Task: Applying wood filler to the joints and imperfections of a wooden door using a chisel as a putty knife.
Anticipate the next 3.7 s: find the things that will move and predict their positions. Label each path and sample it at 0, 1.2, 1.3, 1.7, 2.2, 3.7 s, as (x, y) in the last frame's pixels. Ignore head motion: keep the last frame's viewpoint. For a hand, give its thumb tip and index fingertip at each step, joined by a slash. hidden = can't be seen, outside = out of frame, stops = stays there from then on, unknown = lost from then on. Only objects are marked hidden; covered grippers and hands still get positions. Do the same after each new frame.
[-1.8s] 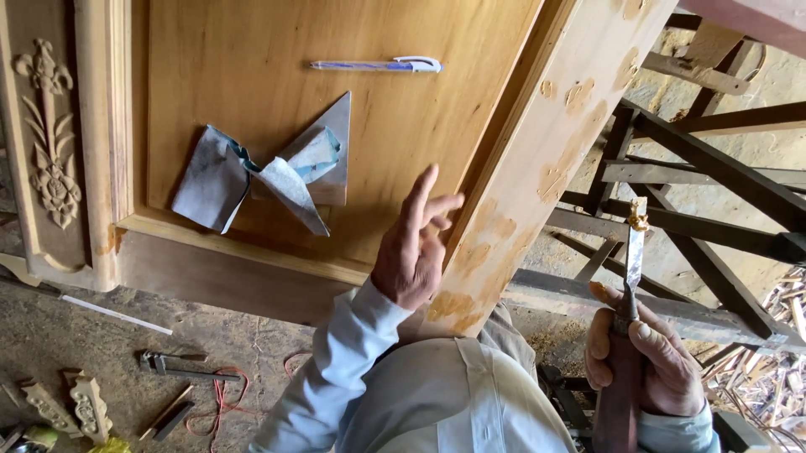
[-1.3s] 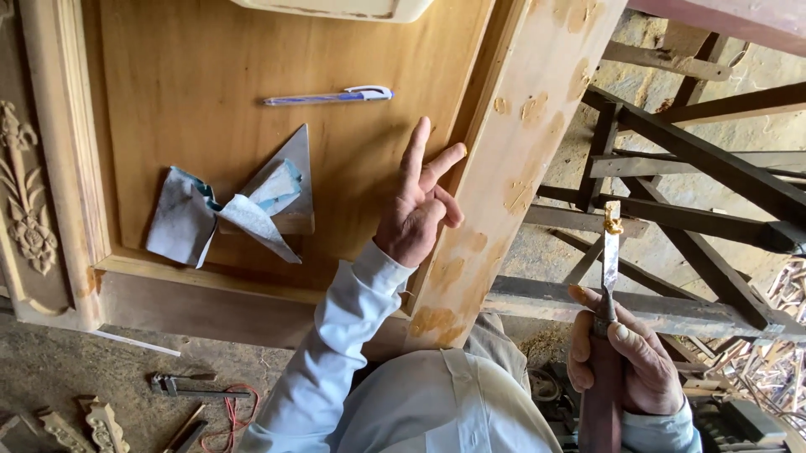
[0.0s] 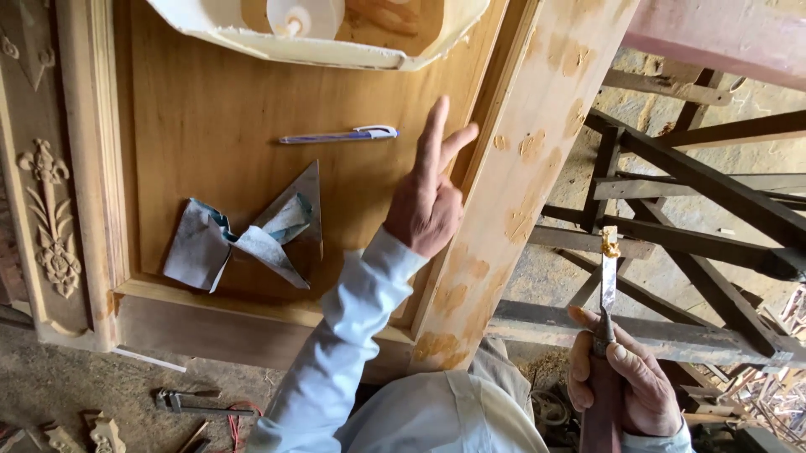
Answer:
chisel with reddish wooden handle: (604, 337) (614, 327) (612, 326) (614, 323) (612, 315) (589, 339)
left hand: (441, 186)/(438, 107) (454, 154)/(490, 73) (452, 145)/(490, 71) (453, 132)/(487, 56) (463, 140)/(480, 41) (215, 349)/(178, 322)
right hand: (612, 349)/(573, 306) (622, 339)/(582, 298) (621, 339)/(580, 298) (620, 336)/(580, 295) (618, 329)/(578, 290) (605, 322)/(566, 301)

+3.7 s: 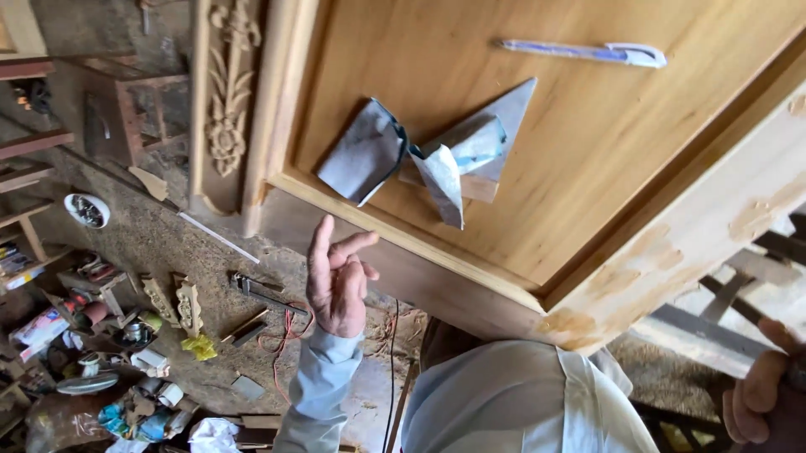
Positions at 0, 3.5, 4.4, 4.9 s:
chisel with reddish wooden handle: (793, 375) hidden outside outside
left hand: (350, 262)/(326, 226) (428, 381)/(416, 315) (503, 375)/(488, 306) (428, 434)/(412, 384)

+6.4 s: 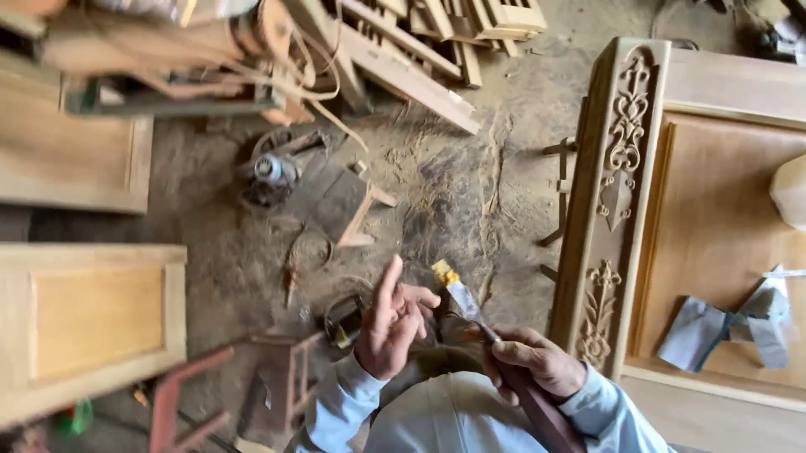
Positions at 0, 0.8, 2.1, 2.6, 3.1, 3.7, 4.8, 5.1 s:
chisel with reddish wooden handle: (494, 342) (598, 300) (654, 221) (649, 214) (616, 223) (629, 219) (630, 234) (637, 234)
left hand: (411, 312)/(398, 262) (519, 70)/(564, 54) (656, 81)/(673, 132) (650, 81)/(648, 119) (636, 72)/(641, 123) (653, 72)/(659, 120) (632, 77)/(633, 124) (648, 75)/(662, 127)
right hand: (494, 348)/(469, 347) (598, 300)/(589, 272) (659, 219)/(650, 221) (650, 209)/(649, 213) (618, 220)/(620, 226) (635, 216)/(628, 223) (635, 230)/(629, 234) (641, 231)/(637, 235)

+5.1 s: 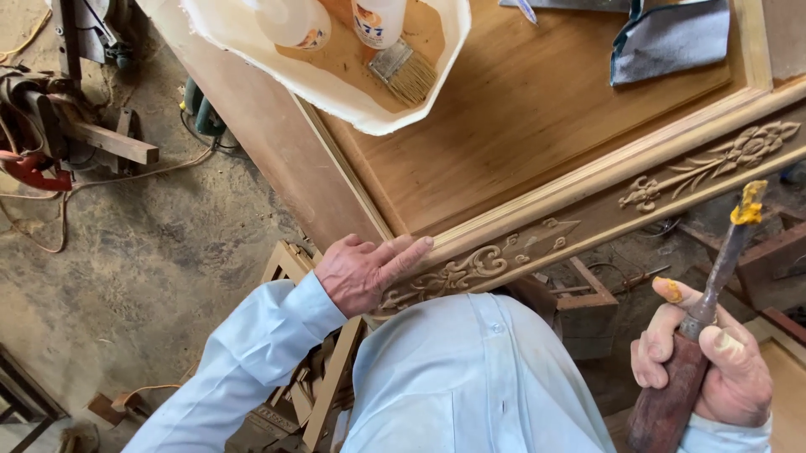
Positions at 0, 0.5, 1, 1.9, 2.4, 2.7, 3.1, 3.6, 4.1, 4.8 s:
chisel with reddish wooden handle: (696, 321) (693, 319) (699, 321) (657, 328) (631, 345) (634, 341) (617, 329) (641, 363) (749, 405) outside
left hand: (378, 278)/(426, 245) (379, 279)/(421, 245) (386, 270)/(410, 235) (363, 283)/(374, 247) (377, 292)/(393, 261) (330, 277)/(320, 234) (355, 304)/(341, 256) (384, 306)/(391, 265) (576, 383)/(596, 320) (745, 199)/(772, 162)
right hand: (706, 335)/(660, 283) (701, 333)/(655, 281) (709, 335)/(663, 282) (667, 342)/(624, 288) (641, 357)/(599, 302) (644, 359)/(602, 302) (624, 345)/(584, 290) (648, 372)/(606, 315) (759, 412)/(708, 352) outside

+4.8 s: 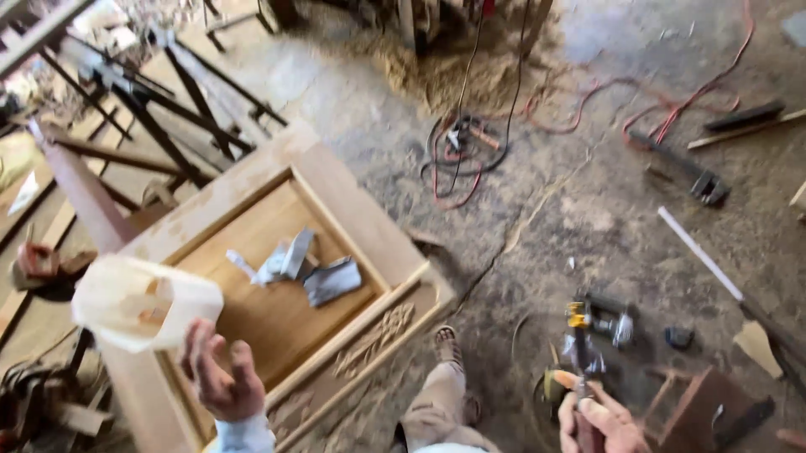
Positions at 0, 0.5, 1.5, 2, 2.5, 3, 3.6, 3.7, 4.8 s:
chisel with reddish wooden handle: (582, 393) (539, 168) outside outside outside outside outside outside outside
left hand: (233, 341)/(206, 324) (497, 188)/(495, 164) (469, 2)/outside outside outside outside outside outside outside
right hand: (582, 402)/(558, 372) (529, 171)/(519, 159) outside outside outside outside outside outside outside

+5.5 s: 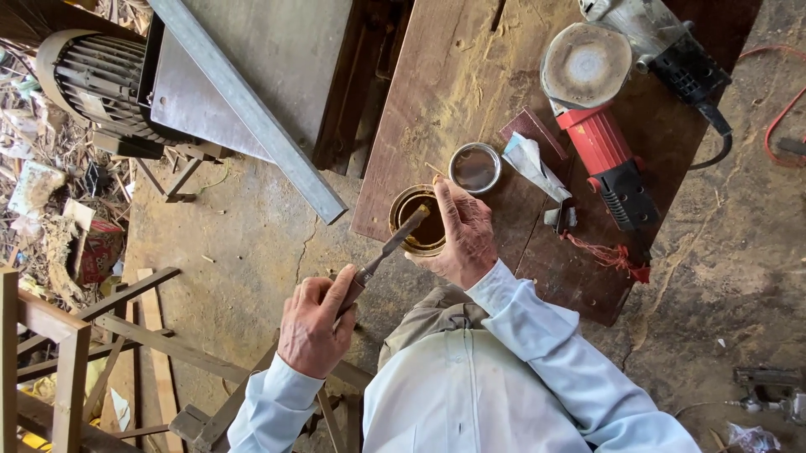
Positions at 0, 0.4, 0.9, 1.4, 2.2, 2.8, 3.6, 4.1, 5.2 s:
chisel with reddish wooden handle: (356, 282) (355, 285) (338, 300) (328, 319) (363, 332) (308, 319) (393, 167) (385, 163) (385, 163)
round metal can lid: (475, 167) (475, 167) (475, 167) (475, 167) (475, 167) (475, 167) (486, 158) (406, 233) (420, 219)
left hand: (351, 305)/(348, 269) (327, 304)/(360, 281) (323, 339)/(326, 294) (321, 355)/(324, 306) (337, 349)/(356, 303) (299, 341)/(308, 300) (392, 213)/(374, 181) (429, 283)/(417, 191) (430, 256)/(422, 205)
right hand: (406, 252)/(442, 186) (406, 248)/(443, 186) (406, 253)/(439, 185) (405, 252)/(438, 185) (408, 250)/(439, 185) (410, 262)/(445, 183) (470, 187)/(490, 112) (420, 271)/(440, 166) (436, 255)/(439, 196)

